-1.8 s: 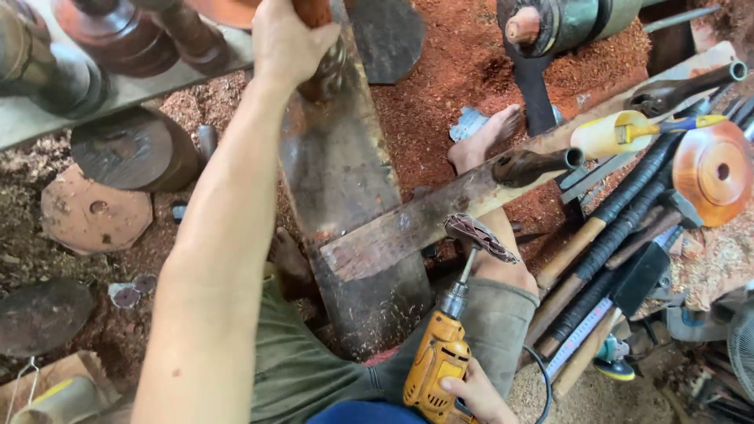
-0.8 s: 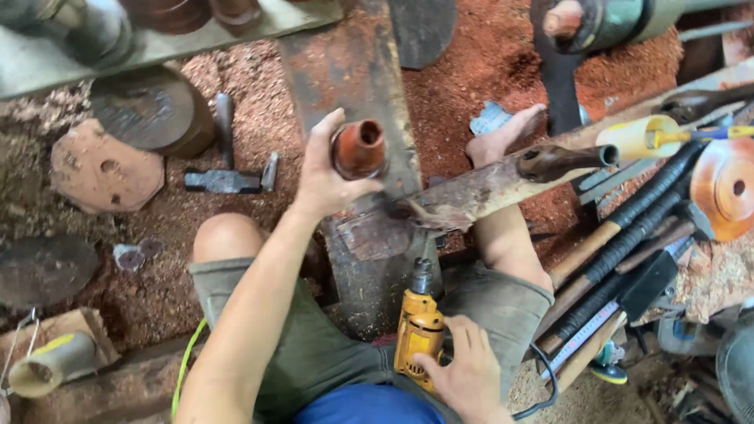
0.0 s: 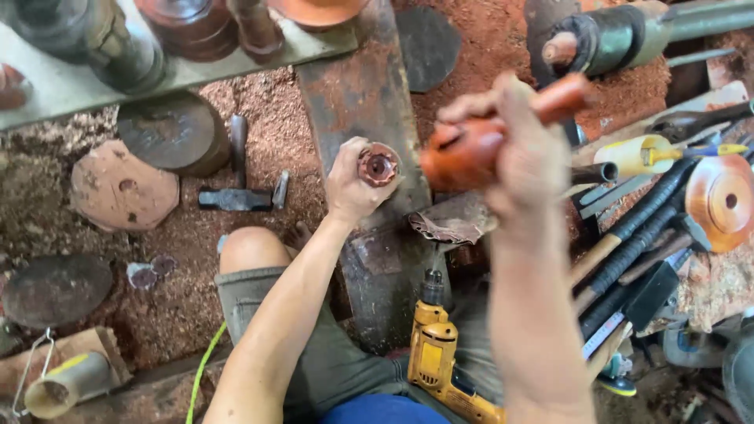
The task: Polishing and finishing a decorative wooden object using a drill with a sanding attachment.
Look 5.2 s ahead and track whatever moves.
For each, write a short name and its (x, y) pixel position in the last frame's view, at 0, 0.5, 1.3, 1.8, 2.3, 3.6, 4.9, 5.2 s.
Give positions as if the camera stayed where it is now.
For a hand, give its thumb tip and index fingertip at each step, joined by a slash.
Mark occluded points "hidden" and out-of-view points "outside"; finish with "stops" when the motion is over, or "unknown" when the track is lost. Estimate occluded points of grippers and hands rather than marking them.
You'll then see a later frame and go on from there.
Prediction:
yellow electric drill with sanding wheel: (432, 342) (432, 342) (432, 342) (466, 330) hidden (459, 355) (425, 125) (314, 185)
carved urn-shaped wooden piece: (377, 167) (356, 156) (350, 172) (367, 175) (365, 172) (361, 178) stops
bulbed wooden tube with slots: (483, 147) (697, 277) (655, 224) stops
left hand: (397, 179)/(368, 146) (369, 194)/(329, 129) (364, 171)/(340, 163) (379, 178)/(346, 162) (380, 197)/(346, 155) (484, 350)/(463, 300) (418, 85)/(404, 61) (308, 128)/(278, 115)
right hand: (507, 96)/(492, 107) (733, 259)/(722, 262) (430, 359)/(461, 315) (453, 334)/(472, 304) unknown

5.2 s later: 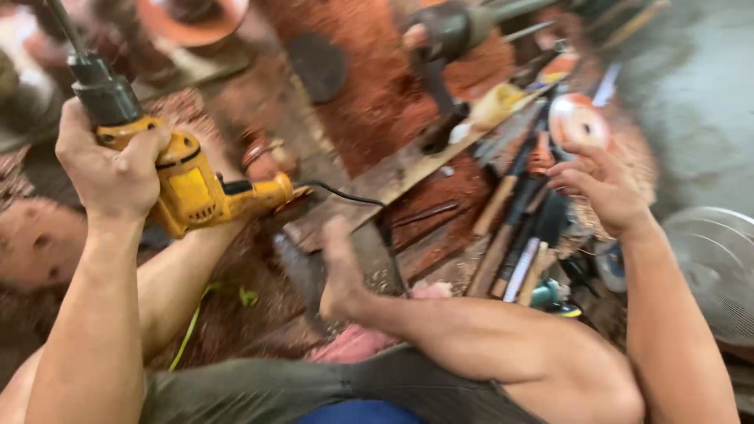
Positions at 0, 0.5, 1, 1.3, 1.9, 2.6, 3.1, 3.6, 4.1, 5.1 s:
yellow electric drill with sanding wheel: (177, 177) (156, 325) (264, 271) (262, 249) (264, 250) (265, 239) (266, 257) (265, 262) (264, 269) (267, 260)
left hand: (156, 127)/(123, 119) (131, 282)/(119, 271) (250, 231)/(236, 218) (259, 211)/(243, 202) (271, 223)/(248, 207) (270, 211)/(245, 194) (274, 229)/(253, 213) (273, 231)/(254, 214) (271, 238)/(254, 221) (267, 238)/(279, 233)
right hand: (543, 181)/(538, 163) (295, 152)/(313, 64) (246, 112)/(216, 159) (246, 104)/(207, 141) (263, 107)/(219, 137) (260, 103)/(225, 126) (262, 109)/(214, 143) (263, 110)/(222, 145) (255, 107)/(242, 123) (256, 115)/(221, 148)

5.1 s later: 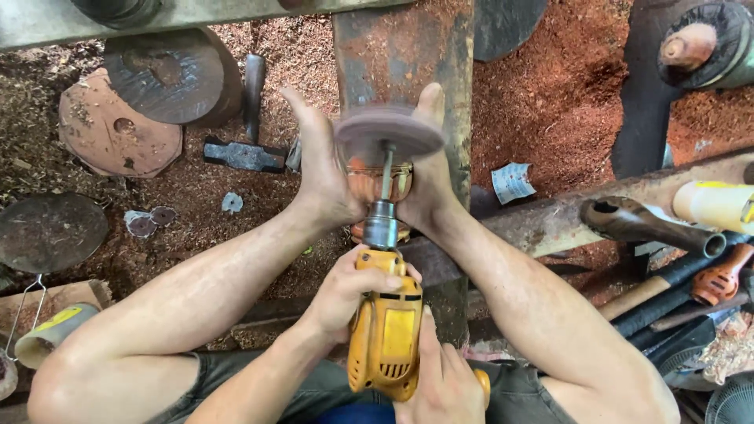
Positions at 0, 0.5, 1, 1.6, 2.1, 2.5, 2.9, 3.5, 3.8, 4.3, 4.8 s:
yellow electric drill with sanding wheel: (389, 318) (374, 334) (377, 336) (397, 330) (355, 326) (372, 352) (382, 345) (373, 332) (385, 328) (397, 361) (371, 393)
left hand: (393, 280)/(404, 265) (377, 303)/(388, 278) (383, 306)/(387, 278) (405, 307)/(407, 282) (353, 297)/(370, 277) (371, 317)/(383, 297) (389, 320)/(396, 298) (370, 316)/(382, 287) (391, 305)/(398, 281) (402, 320)/(408, 309) (370, 344)/(381, 337)
right hand: (448, 99)/(370, 116) (445, 95)/(409, 96) (438, 96)/(414, 83) (434, 103)/(381, 108) (435, 119)/(388, 94) (439, 122)/(408, 90) (398, 371)/(417, 324) (397, 363)/(403, 322) (394, 365)/(418, 323) (419, 421)/(432, 350) outside/(414, 367)

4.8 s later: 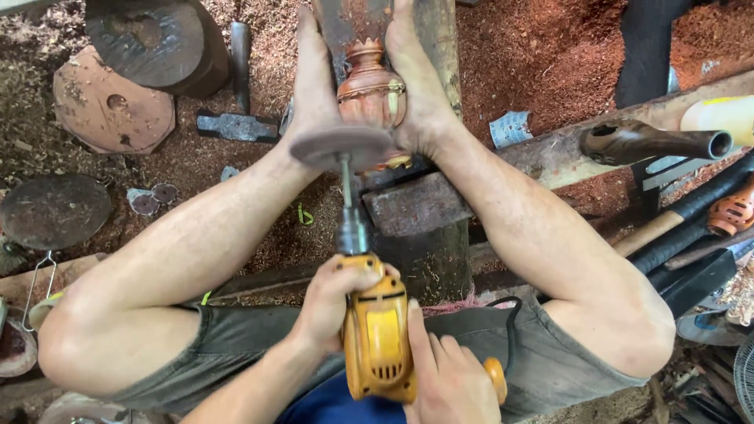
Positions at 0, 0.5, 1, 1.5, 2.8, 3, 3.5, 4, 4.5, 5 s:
yellow electric drill with sanding wheel: (377, 324) (412, 332) (391, 318) (415, 316) (331, 301) (345, 301) (370, 301) (411, 301) (379, 309) (420, 311)
carved urn-shaped wooden piece: (371, 100) (371, 100) (371, 100) (371, 100) (380, 84) (375, 80) (365, 78) stops
left hand: (374, 274)/(385, 269) (418, 288)/(418, 270) (388, 285)/(391, 265) (424, 277)/(424, 259) (328, 269)/(327, 245) (345, 268)/(347, 246) (364, 260)/(372, 251) (417, 260)/(416, 246) (379, 271)/(383, 258) (433, 268)/(427, 254)
right hand: (416, 393)/(420, 298) (421, 374)/(452, 316) (417, 363)/(423, 300) (421, 354)/(451, 304) (415, 131)/(399, 138) (411, 130)/(392, 136) (406, 351)/(403, 288) (433, 356)/(449, 293) (416, 359)/(414, 296) (436, 362)/(455, 310)

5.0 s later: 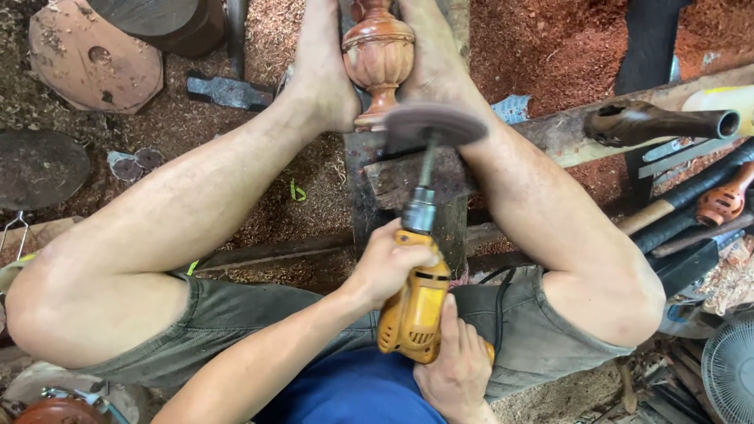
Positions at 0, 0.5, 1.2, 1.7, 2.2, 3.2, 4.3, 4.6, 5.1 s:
yellow electric drill with sanding wheel: (418, 297) (411, 293) (419, 277) (388, 272) (405, 277) (400, 284) (364, 240) (375, 238) (399, 265)
left hand: (433, 254)/(427, 240) (424, 252)/(421, 236) (426, 226)/(421, 220) (386, 230)/(398, 225) (413, 238)/(415, 225) (401, 251)/(407, 234) (365, 206)/(372, 187) (376, 202)/(381, 182) (403, 230)/(408, 211)
right hand: (431, 348)/(454, 296) (427, 342)/(447, 292) (444, 347)/(459, 271) (426, 335)/(423, 263) (429, 335)/(439, 276) (419, 338)/(432, 279) (395, 286)/(395, 228) (408, 285)/(409, 226) (414, 302)/(430, 254)

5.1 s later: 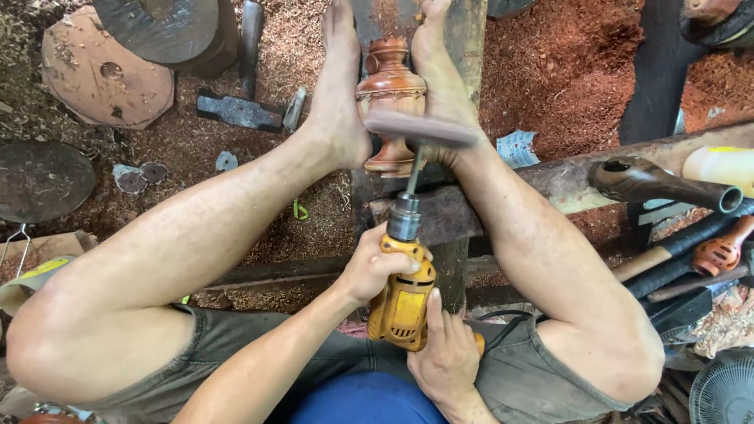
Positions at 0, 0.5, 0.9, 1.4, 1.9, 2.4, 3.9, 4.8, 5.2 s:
yellow electric drill with sanding wheel: (404, 297) (376, 290) (410, 263) (365, 261) (395, 267) (400, 271) (403, 245) (382, 212) (385, 213)
left hand: (411, 263)/(416, 242) (375, 263)/(384, 243) (427, 228)/(425, 212) (366, 221)/(375, 209) (404, 233)/(407, 215) (407, 228)/(412, 217) (402, 197)/(409, 192) (386, 162)/(388, 153) (390, 162)/(395, 152)
right hand: (417, 332)/(437, 288) (406, 329)/(406, 282) (413, 311)/(446, 260) (403, 317)/(402, 248) (418, 320)/(431, 262) (427, 327)/(441, 258) (449, 307)/(441, 226) (410, 274)/(419, 197) (410, 277)/(422, 198)

